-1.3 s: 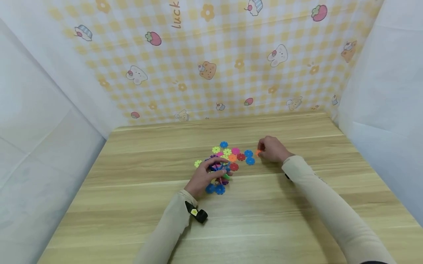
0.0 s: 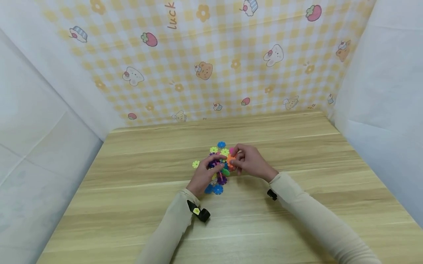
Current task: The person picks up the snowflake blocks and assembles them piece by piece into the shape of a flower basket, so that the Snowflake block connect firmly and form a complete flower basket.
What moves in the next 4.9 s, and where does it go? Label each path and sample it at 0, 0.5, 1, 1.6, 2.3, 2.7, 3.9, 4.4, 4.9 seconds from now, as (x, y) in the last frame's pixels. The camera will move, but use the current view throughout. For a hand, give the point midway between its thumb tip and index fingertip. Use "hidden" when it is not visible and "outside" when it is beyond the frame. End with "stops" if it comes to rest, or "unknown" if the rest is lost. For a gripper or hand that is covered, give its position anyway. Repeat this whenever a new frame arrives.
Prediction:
orange snowflake block: (231, 160) (231, 160) (228, 159) (228, 157) (227, 155) (226, 153) hidden hidden hidden
blue snowflake block: hidden hidden (247, 161) (246, 162) (236, 158) (231, 159) (229, 159) (227, 159) (224, 156)
right hand: (229, 161) (230, 163) (245, 159) (243, 164) (234, 157) (230, 158) (225, 156) (240, 154) (245, 155)

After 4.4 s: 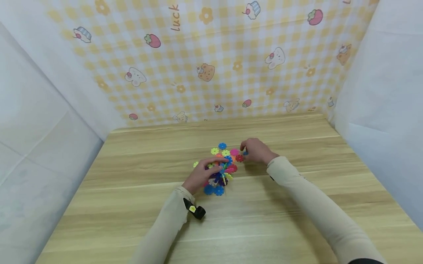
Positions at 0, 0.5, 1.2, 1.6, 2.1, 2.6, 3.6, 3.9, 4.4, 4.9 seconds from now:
multicolored snowflake block assembly: (221, 171) (218, 168) (217, 164) (218, 164) (219, 163) (219, 162) (219, 159) (216, 157) stops
blue snowflake block: (246, 153) (247, 156) (236, 157) (232, 158) (231, 157) (231, 155) hidden hidden hidden hidden
left hand: (224, 165) (223, 162) (220, 159) (222, 159) (221, 157) (222, 156) (216, 155) (212, 151) (210, 149) (210, 148)
right hand: (241, 155) (246, 156) (233, 155) (230, 158) (229, 155) (228, 156) (231, 157) (229, 169) stops

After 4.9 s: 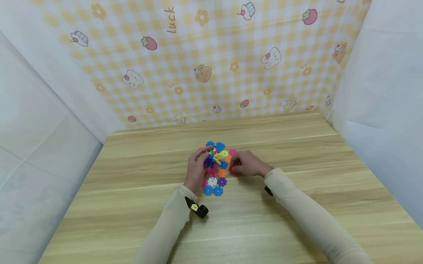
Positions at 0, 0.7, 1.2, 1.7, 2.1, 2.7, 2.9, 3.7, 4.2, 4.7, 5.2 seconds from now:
multicolored snowflake block assembly: (212, 155) (213, 156) (214, 158) (213, 158) (217, 163) (215, 171) (214, 172) (214, 172) stops
red snowflake block: (231, 169) (228, 156) (227, 157) (223, 157) (228, 155) (221, 157) (220, 159) (221, 159) (220, 159) (219, 157) (218, 156)
red snowflake block: hidden hidden hidden hidden hidden hidden hidden (237, 157) (237, 159) (233, 158) (227, 160)
left hand: (208, 149) (214, 151) (214, 153) (213, 153) (213, 153) (217, 163) stops
right hand: (229, 170) (225, 154) (224, 155) (222, 157) (223, 151) (220, 155) (226, 154) (234, 160) (236, 162) (231, 160) (225, 159)

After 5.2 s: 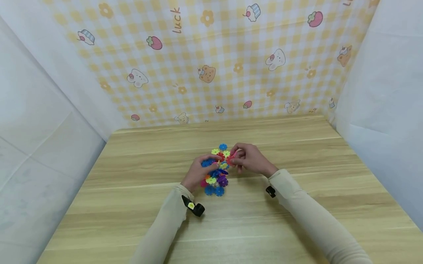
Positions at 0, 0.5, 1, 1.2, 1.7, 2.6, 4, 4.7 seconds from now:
red snowflake block: (221, 156) (222, 156) (222, 157) (223, 157) (213, 152) (210, 151) (213, 150) (215, 149)
red snowflake block: (230, 161) (228, 161) (228, 161) (229, 161) (220, 157) (218, 156) (221, 153) (223, 152)
purple snowflake block: (223, 183) (223, 183) (223, 183) (223, 183) (223, 183) (226, 184) (226, 160) (227, 159)
left hand: (219, 162) (220, 163) (220, 163) (221, 163) (212, 158) (210, 158) (214, 157) (216, 156)
right hand: (228, 159) (226, 163) (225, 164) (227, 165) (224, 168) (223, 185) (226, 159) (226, 159)

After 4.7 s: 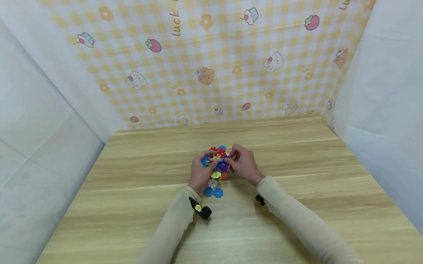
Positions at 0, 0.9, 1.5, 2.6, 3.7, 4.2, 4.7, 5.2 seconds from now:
multicolored snowflake block assembly: (215, 163) (220, 162) (226, 149) (212, 167) (212, 165) (214, 165) (214, 163) (207, 162)
orange snowflake block: hidden hidden hidden (230, 160) (229, 155) (226, 157) (226, 157) (217, 153)
left hand: (215, 157) (211, 148) (205, 146) (206, 155) (205, 153) (208, 153) (212, 154) (199, 149)
right hand: (225, 160) (230, 156) (234, 147) (228, 162) (225, 153) (223, 157) (224, 160) (219, 164)

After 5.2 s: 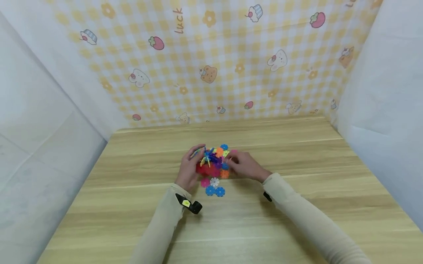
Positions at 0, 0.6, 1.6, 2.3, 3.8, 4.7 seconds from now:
multicolored snowflake block assembly: (210, 161) (211, 164) (214, 168) (218, 171) (214, 181) (215, 181)
orange snowflake block: (219, 153) (220, 156) (223, 163) (229, 168) hidden hidden
orange snowflake block: (225, 175) (225, 175) (234, 157) (228, 159) hidden hidden
left hand: (202, 148) (204, 149) (210, 153) (214, 156) (201, 179) (207, 179)
right hand: (222, 164) (222, 174) (230, 156) (227, 160) (223, 168) (222, 167)

